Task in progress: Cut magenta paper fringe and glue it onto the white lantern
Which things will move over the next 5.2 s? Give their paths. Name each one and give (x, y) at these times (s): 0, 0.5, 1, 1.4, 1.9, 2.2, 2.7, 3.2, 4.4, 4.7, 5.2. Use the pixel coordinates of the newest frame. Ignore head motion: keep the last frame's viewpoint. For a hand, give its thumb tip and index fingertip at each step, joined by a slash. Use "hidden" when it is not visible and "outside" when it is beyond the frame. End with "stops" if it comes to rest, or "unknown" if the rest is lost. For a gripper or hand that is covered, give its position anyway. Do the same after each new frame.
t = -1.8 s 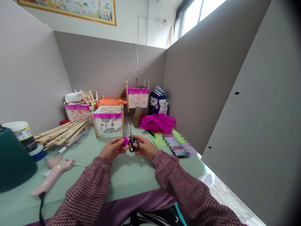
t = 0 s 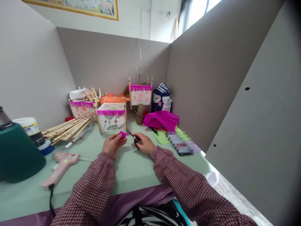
right hand: (132, 145)/(132, 136) (132, 148)/(132, 138) (133, 147)/(133, 138) (133, 148)/(132, 139) (132, 148)/(131, 139) (133, 148)/(131, 139) (133, 147)/(131, 139) (133, 150)/(132, 142) stops

